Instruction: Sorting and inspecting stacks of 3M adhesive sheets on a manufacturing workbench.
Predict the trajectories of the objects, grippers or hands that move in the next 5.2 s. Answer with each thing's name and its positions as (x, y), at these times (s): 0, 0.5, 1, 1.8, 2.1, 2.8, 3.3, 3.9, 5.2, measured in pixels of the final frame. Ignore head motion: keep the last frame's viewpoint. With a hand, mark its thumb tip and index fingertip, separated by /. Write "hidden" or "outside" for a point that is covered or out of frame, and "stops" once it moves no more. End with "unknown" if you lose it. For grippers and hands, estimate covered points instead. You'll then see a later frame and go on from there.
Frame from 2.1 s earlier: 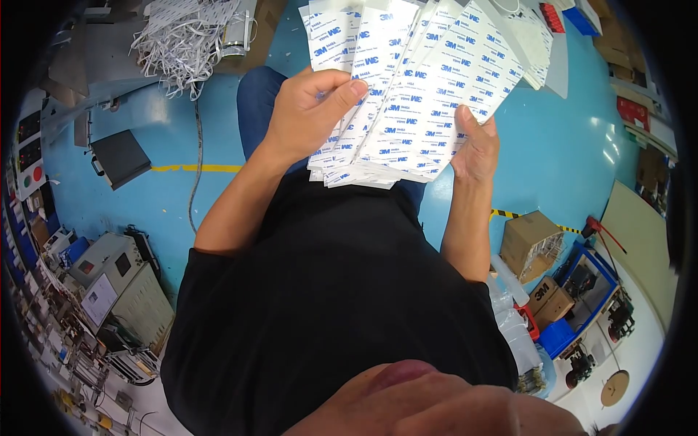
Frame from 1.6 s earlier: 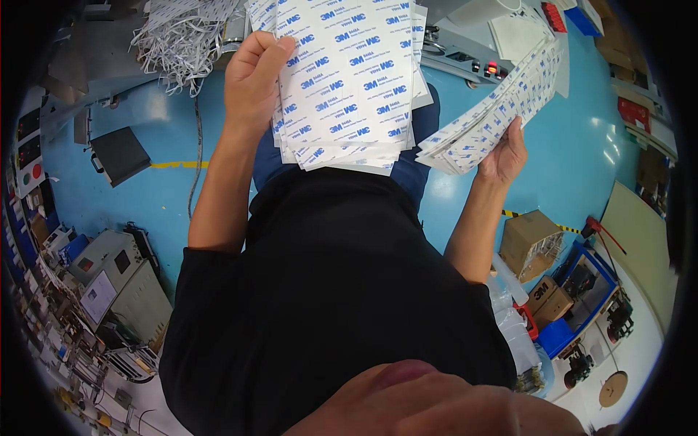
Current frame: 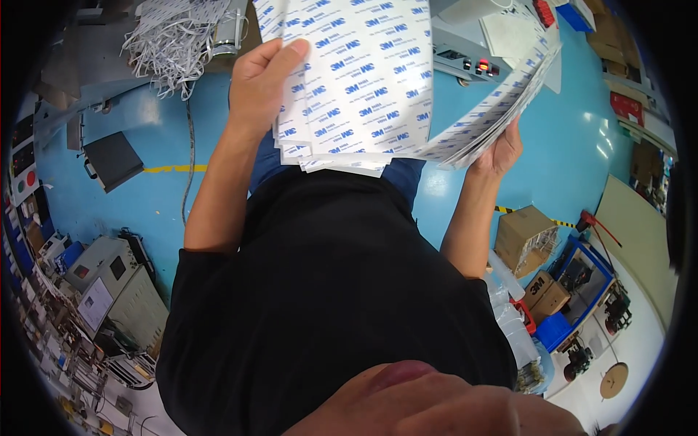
large stack of 3M adhesive sheets: (351, 76) (348, 85) (339, 85) (350, 81) (340, 80) (359, 74) (351, 68) (338, 68) (341, 64)
thin stack of 3M adhesive sheets: (499, 111) (512, 137) (449, 103) (517, 139) (433, 92) (486, 118) (445, 103) (448, 105) (440, 99)
left hand: (304, 44)/(316, 48) (284, 36)/(299, 37) (308, 40)/(321, 50) (296, 34)/(304, 22) (319, 57)/(333, 49) (321, 75)/(325, 75) (328, 73)/(327, 81) (328, 61)/(335, 57) (346, 68)/(346, 74)
right hand: (515, 115)/(510, 95) (522, 122)/(521, 102) (472, 101)/(468, 77) (526, 129)/(523, 111) (465, 95)/(467, 68) (501, 125)/(500, 99) (462, 123)/(468, 92) (472, 121)/(476, 91) (465, 123)/(478, 94)

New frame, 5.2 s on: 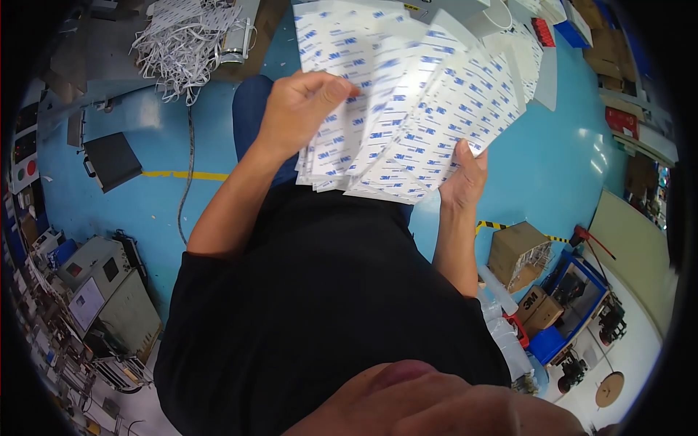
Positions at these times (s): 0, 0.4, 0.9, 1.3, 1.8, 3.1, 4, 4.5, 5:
large stack of 3M adhesive sheets: (347, 82) (356, 96) (358, 104) (357, 105) (359, 106) (336, 105) (370, 134) (390, 132) (391, 136)
thin stack of 3M adhesive sheets: (438, 118) (482, 133) (519, 162) (506, 149) (502, 149) (529, 205) (512, 181) (479, 92) (470, 89)
left hand: (352, 87)/(351, 91) (324, 68)/(330, 78) (297, 46)/(312, 58) (297, 47)/(315, 57) (297, 45)/(315, 60) (283, 47)/(307, 44) (311, 44)/(335, 47) (339, 56)/(354, 63) (353, 79)/(364, 72)
right hand: (462, 141)/(474, 113) (491, 150)/(498, 127) (524, 163)/(525, 151) (513, 148)/(512, 128) (506, 147)/(504, 127) (506, 153)/(525, 132) (513, 151)/(510, 150) (453, 115)/(459, 103) (444, 109)/(447, 93)

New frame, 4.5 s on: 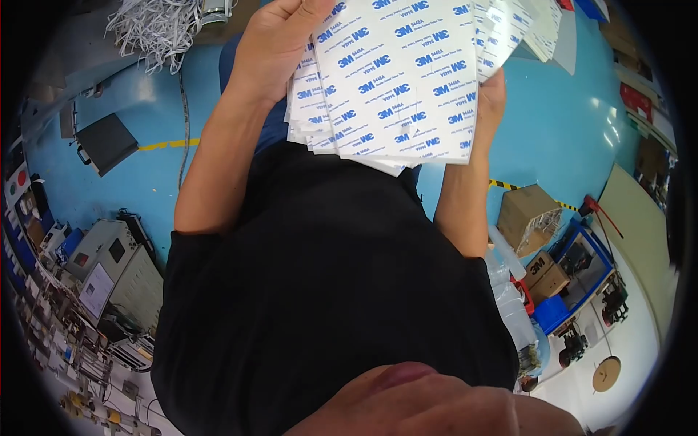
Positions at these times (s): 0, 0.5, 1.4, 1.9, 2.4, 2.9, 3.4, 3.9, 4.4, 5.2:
large stack of 3M adhesive sheets: (387, 78) (389, 83) (378, 73) (358, 122) (338, 141) (343, 134) (343, 136) (342, 111) (310, 30) (296, 37)
thin stack of 3M adhesive sheets: (497, 38) (487, 31) (487, 3) (499, 6) (517, 11) (518, 16) (509, 16) outside outside outside
small scrap of 3M backing paper: hidden hidden hidden hidden hidden (269, 46) (286, 75) (369, 63) (434, 63) (414, 22)
left hand: outside/(339, 0) (335, 16)/(351, 9) (326, 4)/(350, 7) outside outside (314, 5)/outside (322, 28)/(345, 33) (313, 8)/(350, 15) outside (196, 10)/(214, 1)
right hand: (466, 61)/(472, 49) (454, 53)/(458, 35) (457, 125)/(453, 98) outside (306, 45)/(309, 7) (305, 68)/(286, 34) (299, 94)/(290, 63) (341, 82)/(341, 62) (431, 71)/(447, 50) (437, 14)/outside

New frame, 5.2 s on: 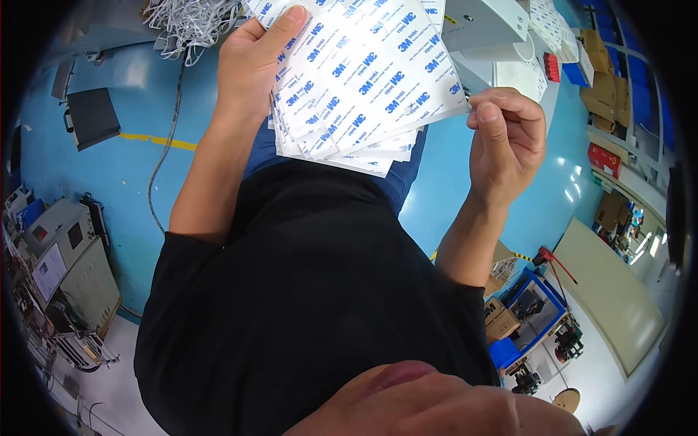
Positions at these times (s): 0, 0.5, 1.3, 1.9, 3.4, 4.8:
large stack of 3M adhesive sheets: (362, 78) (346, 69) (322, 37) (320, 22) (202, 58) (286, 3)
thin stack of 3M adhesive sheets: (434, 13) outside outside hidden hidden hidden
left hand: (293, 16)/(302, 13) (262, 23)/(274, 23) (248, 32)/(266, 19) (246, 21)/outside (190, 48)/(201, 21) (213, 28)/(234, 11)
right hand: (486, 107)/(496, 96) (511, 90)/(507, 78) outside outside unknown

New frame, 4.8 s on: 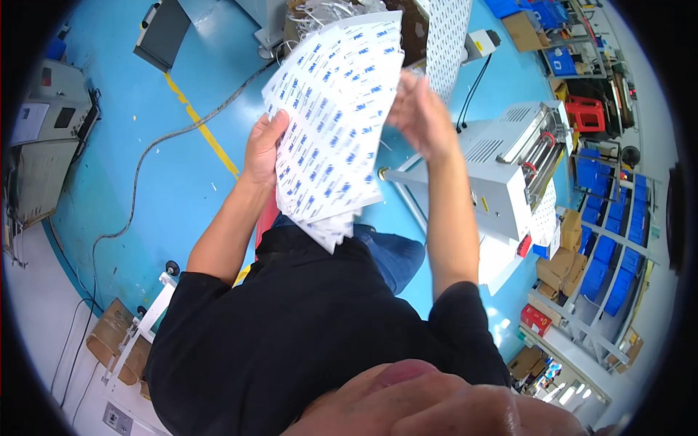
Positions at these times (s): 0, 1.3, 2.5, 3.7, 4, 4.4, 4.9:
large stack of 3M adhesive sheets: (333, 125) (421, 215) (422, 245) (419, 269) (418, 264) (419, 250) (418, 242)
left hand: (285, 112)/(303, 105) (401, 172)/(405, 175) (438, 225)/(434, 216) (441, 267)/(449, 249) (440, 259)/(449, 241) (436, 236)/(434, 226) (432, 230)/(436, 220)
right hand: (415, 76)/(384, 69) (468, 212)/(465, 200) (475, 237)/(478, 225) (462, 233)/(461, 218) (464, 236)/(463, 219) (475, 241)/(483, 222) (479, 235)/(478, 222)

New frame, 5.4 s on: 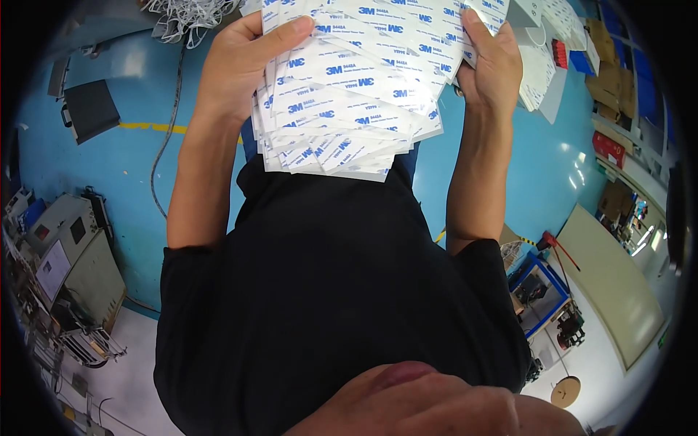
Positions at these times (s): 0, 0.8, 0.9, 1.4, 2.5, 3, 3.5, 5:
large stack of 3M adhesive sheets: (360, 78) (356, 62) (354, 64) (339, 75) (338, 68) (346, 63) (329, 64) (369, 35)
left hand: (300, 27)/(306, 22) (312, 18)/(316, 9) (311, 16)/(319, 5) (294, 18)/(303, 19) (271, 2)/(291, 4) (287, 12)/(293, 13) (275, 4)/(292, 2) (290, 39)/(316, 31)
right hand: (468, 15)/(466, 2) (436, 28)/(422, 12) (437, 28)/(421, 12) (432, 27)/(411, 13) (458, 27)/(435, 9) (434, 27)/(418, 11) (481, 37)/(472, 17) (445, 50)/(442, 23)

